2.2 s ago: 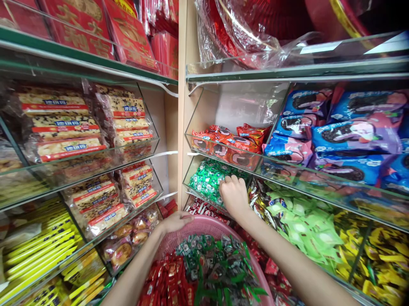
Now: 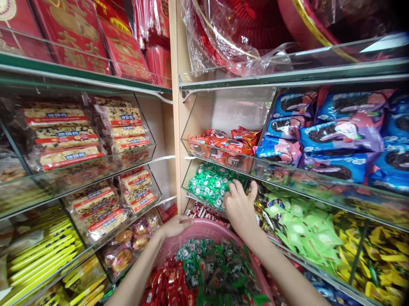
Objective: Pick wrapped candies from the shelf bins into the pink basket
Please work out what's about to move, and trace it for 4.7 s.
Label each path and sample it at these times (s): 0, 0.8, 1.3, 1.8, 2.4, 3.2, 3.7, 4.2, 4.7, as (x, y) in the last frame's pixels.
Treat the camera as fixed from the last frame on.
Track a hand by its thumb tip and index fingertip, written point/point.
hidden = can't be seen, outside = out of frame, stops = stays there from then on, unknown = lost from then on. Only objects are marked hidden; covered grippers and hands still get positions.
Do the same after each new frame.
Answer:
right hand: (228, 196)/(226, 199) (217, 202)/(215, 206) (197, 230)/(196, 232) (214, 197)/(211, 199) (220, 196)/(219, 199) (200, 235)/(193, 239) (199, 218)/(194, 219) (212, 199)/(215, 202) (213, 195)/(215, 200)

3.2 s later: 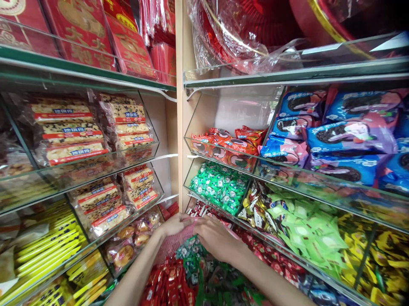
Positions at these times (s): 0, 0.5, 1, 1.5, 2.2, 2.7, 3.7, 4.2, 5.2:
right hand: (201, 233)/(195, 238) (201, 217)/(196, 218) (214, 199)/(217, 201) (215, 195)/(217, 200) (204, 209)/(202, 218) (197, 226)/(197, 236) (216, 197)/(215, 200) (214, 194)/(214, 198) (199, 225)/(199, 230)

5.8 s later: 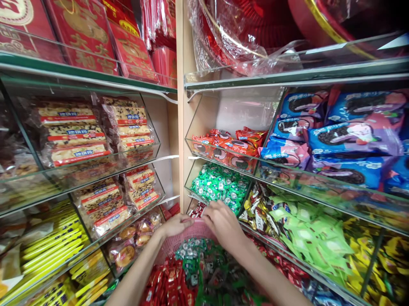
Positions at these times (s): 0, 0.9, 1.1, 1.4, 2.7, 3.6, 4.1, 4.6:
right hand: (206, 214)/(205, 219) (223, 198)/(221, 201) (220, 190)/(220, 193) (214, 188)/(212, 191) (221, 198)/(221, 201) (228, 188)/(228, 191) (200, 229)/(200, 237) (195, 235)/(195, 235)

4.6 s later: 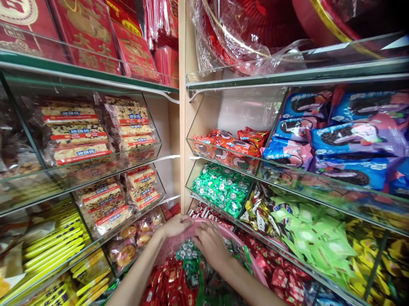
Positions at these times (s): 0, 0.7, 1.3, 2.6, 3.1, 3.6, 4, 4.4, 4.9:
right hand: (196, 235)/(195, 236) (213, 190)/(214, 194) (213, 187)/(213, 187) (191, 233)/(193, 241) (194, 199)/(193, 204) (205, 184)/(207, 188) (205, 186)/(207, 189) (206, 185)/(208, 189) (205, 182)/(204, 184)

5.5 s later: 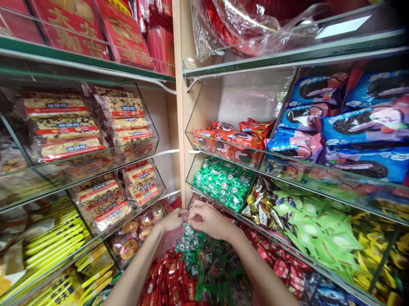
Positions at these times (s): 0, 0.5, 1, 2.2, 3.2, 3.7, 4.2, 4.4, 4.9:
right hand: (192, 221)/(191, 225) (192, 228)/(193, 236) (215, 190)/(214, 191) (202, 204)/(204, 208) (202, 211)/(203, 213) (225, 185)/(223, 184) (228, 183)/(224, 182) (229, 183)/(225, 182) (229, 179)/(226, 180)

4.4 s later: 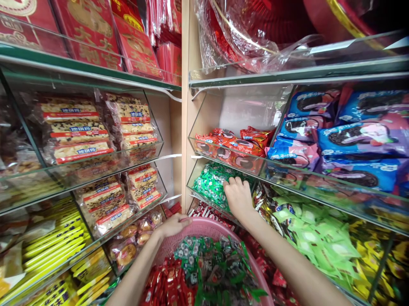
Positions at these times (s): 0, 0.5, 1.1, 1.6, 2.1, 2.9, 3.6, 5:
right hand: (230, 188)/(226, 188) (231, 184)/(227, 185) (201, 226)/(201, 232) (208, 232)/(206, 236) (201, 232)/(199, 233) (217, 188)/(216, 191) (196, 219)/(194, 225) (220, 194)/(219, 193)

